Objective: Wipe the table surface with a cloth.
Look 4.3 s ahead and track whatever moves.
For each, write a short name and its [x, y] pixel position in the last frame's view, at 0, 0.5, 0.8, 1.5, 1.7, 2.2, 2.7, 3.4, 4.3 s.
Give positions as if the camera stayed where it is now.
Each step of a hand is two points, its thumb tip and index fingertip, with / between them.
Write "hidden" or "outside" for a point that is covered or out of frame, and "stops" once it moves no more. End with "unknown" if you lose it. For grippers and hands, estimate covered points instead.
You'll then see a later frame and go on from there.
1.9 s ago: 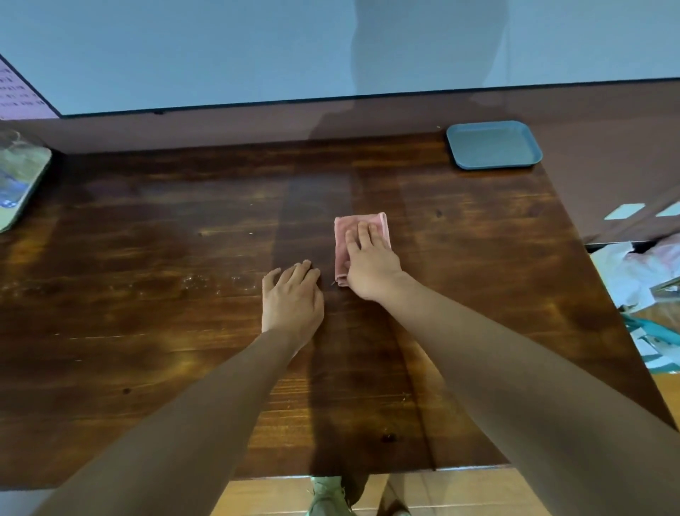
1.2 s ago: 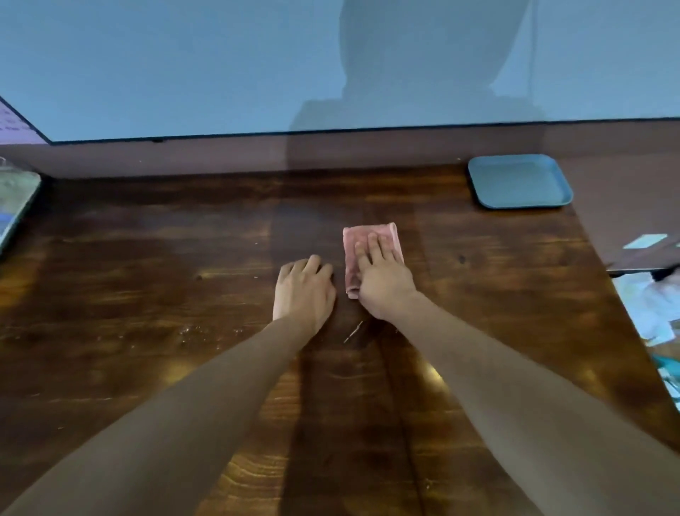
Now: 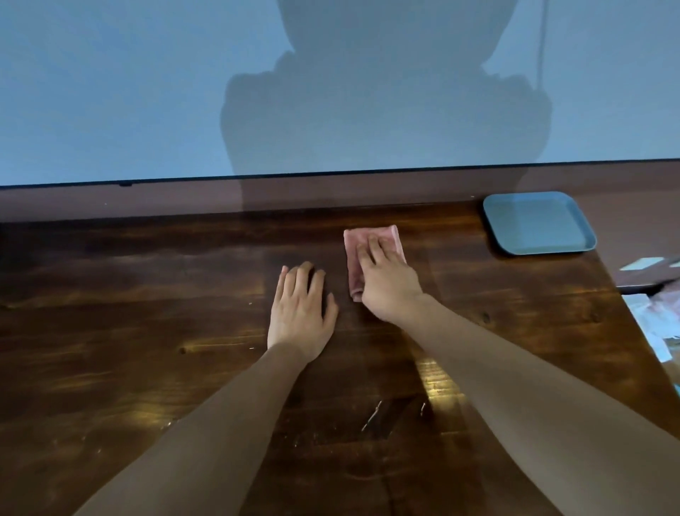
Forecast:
folded pink cloth: [375, 262] [374, 281] [360, 230] [359, 235] [366, 280] [360, 256] [367, 274] [378, 319] [390, 403]
left hand: [327, 293]/[319, 275] [323, 294]/[318, 273] [324, 294]/[318, 273] [319, 292]/[319, 273] [318, 295]/[317, 273] [319, 293]/[319, 277] [322, 294]/[322, 286] [328, 335]/[327, 308] [333, 419]/[341, 376]
right hand: [353, 291]/[363, 236] [349, 313]/[363, 256] [341, 252]/[351, 208] [346, 259]/[345, 216] [344, 317]/[348, 255] [347, 281]/[348, 235] [351, 295]/[352, 250] [357, 347]/[358, 295] [366, 440]/[370, 372]

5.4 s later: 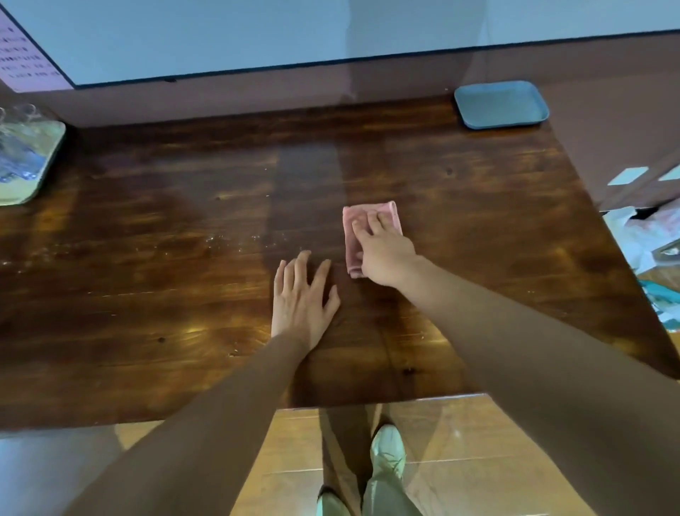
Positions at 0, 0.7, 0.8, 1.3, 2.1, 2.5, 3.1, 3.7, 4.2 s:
folded pink cloth: [373, 238] [377, 270] [379, 278] [375, 288] [365, 306] [366, 335] [363, 294] [360, 274] [359, 255]
left hand: [330, 285]/[321, 263] [323, 321]/[321, 288] [322, 323]/[321, 291] [322, 324]/[317, 292] [314, 307]/[313, 286] [311, 289]/[311, 276] [313, 291]/[310, 271] stops
right hand: [356, 262]/[356, 216] [359, 286]/[362, 246] [361, 293]/[362, 255] [356, 306]/[360, 261] [338, 339]/[348, 277] [339, 372]/[348, 303] [339, 328]/[349, 264] [334, 307]/[345, 248] [336, 281]/[345, 227]

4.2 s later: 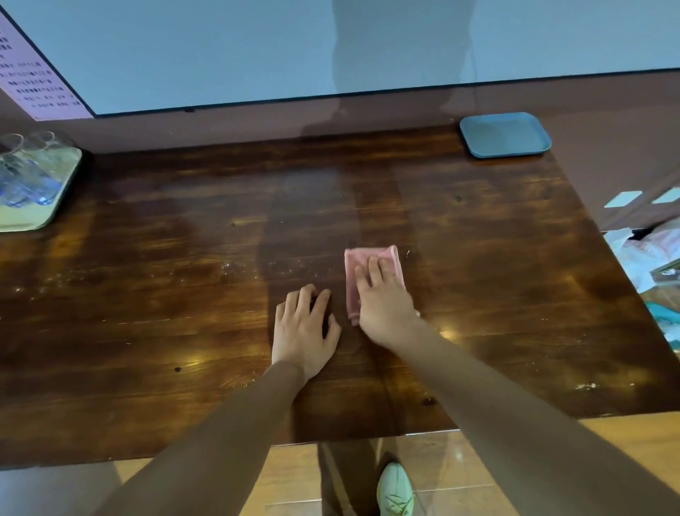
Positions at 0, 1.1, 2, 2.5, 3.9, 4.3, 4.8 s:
folded pink cloth: [374, 284] [362, 213] [357, 189] [351, 162] [343, 147] [350, 179] [351, 194]
left hand: [328, 316]/[322, 297] [320, 229]/[320, 224] [317, 206]/[316, 194] [318, 205]/[313, 191] [317, 206]/[312, 191] [313, 205]/[311, 192] [306, 215]/[311, 191]
right hand: [352, 310]/[360, 256] [343, 236]/[348, 194] [340, 209]/[344, 171] [337, 181]/[338, 146] [329, 163]/[331, 132] [338, 201]/[336, 163] [336, 216]/[339, 175]

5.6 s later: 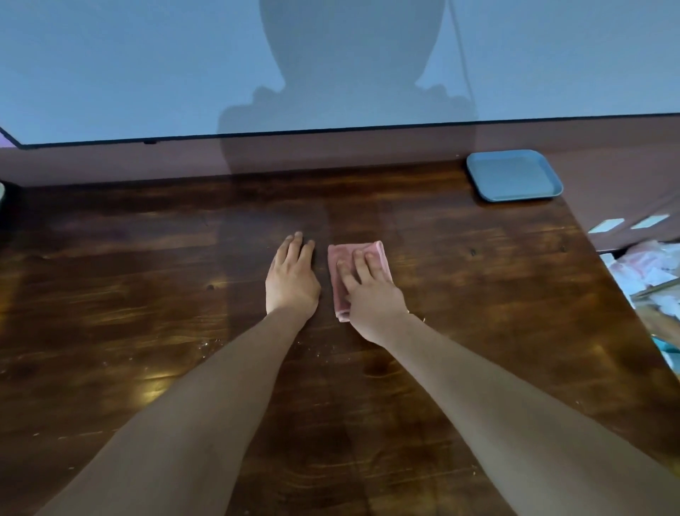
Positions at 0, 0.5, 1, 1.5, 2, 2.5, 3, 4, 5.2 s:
folded pink cloth: [360, 280] [361, 288] [363, 284] [372, 343] [381, 380] [378, 372] [374, 360] [389, 453] [385, 465]
left hand: [305, 268]/[306, 237] [307, 280]/[313, 252] [313, 312]/[316, 283] [316, 339]/[325, 305] [331, 407]/[323, 356] [321, 435]/[323, 394] [320, 445]/[320, 404] [315, 467]/[306, 427] [311, 466]/[303, 426]
right hand: [338, 311]/[342, 255] [337, 322]/[345, 264] [342, 308]/[344, 262] [347, 385]/[351, 314] [357, 418]/[361, 349] [355, 407]/[360, 342] [350, 390]/[355, 332] [362, 483]/[371, 420] [352, 502]/[365, 434]

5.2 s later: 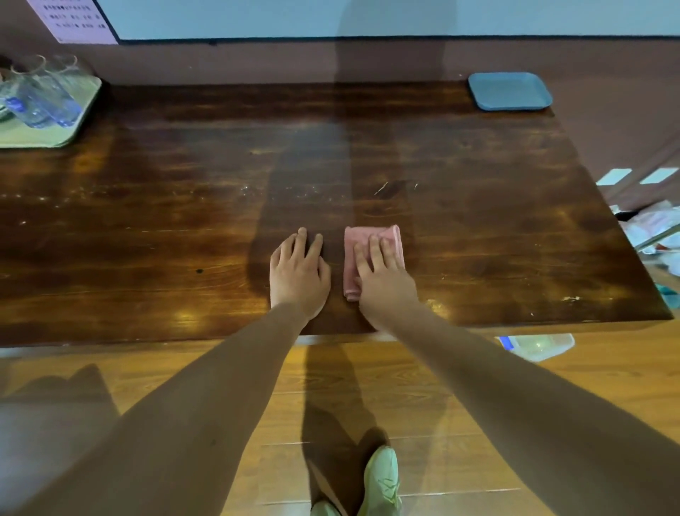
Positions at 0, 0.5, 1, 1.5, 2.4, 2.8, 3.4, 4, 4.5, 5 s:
folded pink cloth: [374, 262] [364, 267] [367, 273] [368, 251] [360, 212] [362, 215] [363, 204] [357, 173] [354, 146] [354, 147]
left hand: [319, 258]/[315, 238] [312, 252]/[310, 235] [311, 246]/[309, 238] [313, 243]/[311, 221] [310, 244]/[311, 219] [312, 241]/[311, 218] [313, 233]/[314, 220] [317, 207]/[314, 167] [322, 151]/[307, 147] [328, 148]/[311, 119]
right hand: [348, 286]/[361, 240] [337, 295]/[348, 241] [338, 301]/[350, 245] [346, 279]/[355, 226] [340, 233]/[345, 190] [341, 238]/[347, 194] [342, 231]/[349, 184] [337, 194]/[343, 154] [333, 169]/[341, 127] [334, 171]/[341, 128]

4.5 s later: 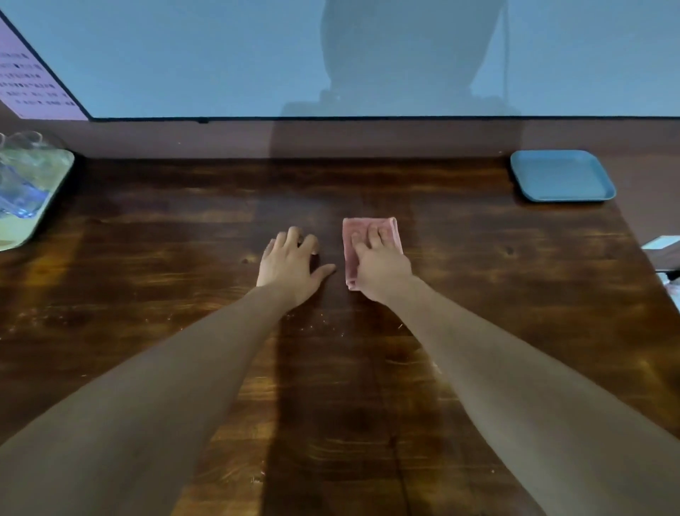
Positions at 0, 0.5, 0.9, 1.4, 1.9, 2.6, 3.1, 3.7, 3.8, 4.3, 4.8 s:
folded pink cloth: [373, 252] [373, 253] [368, 206] [365, 193] [364, 203] [358, 187] [359, 223] [364, 242] [364, 248] [365, 250] [363, 253]
left hand: [333, 263]/[315, 252] [340, 257]/[320, 212] [334, 233]/[318, 210] [332, 227]/[322, 205] [326, 224]/[319, 204] [314, 231]/[313, 207] [313, 232]/[314, 212] [314, 237]/[318, 222] [316, 240]/[317, 220] [318, 251]/[319, 223] [318, 285]/[325, 260]
right hand: [347, 281]/[357, 226] [347, 282]/[357, 227] [349, 226]/[357, 187] [344, 213]/[352, 173] [344, 226]/[351, 181] [342, 207]/[347, 168] [342, 253]/[346, 202] [343, 270]/[354, 217] [344, 280]/[353, 227] [346, 276]/[354, 227] [349, 268]/[348, 230]

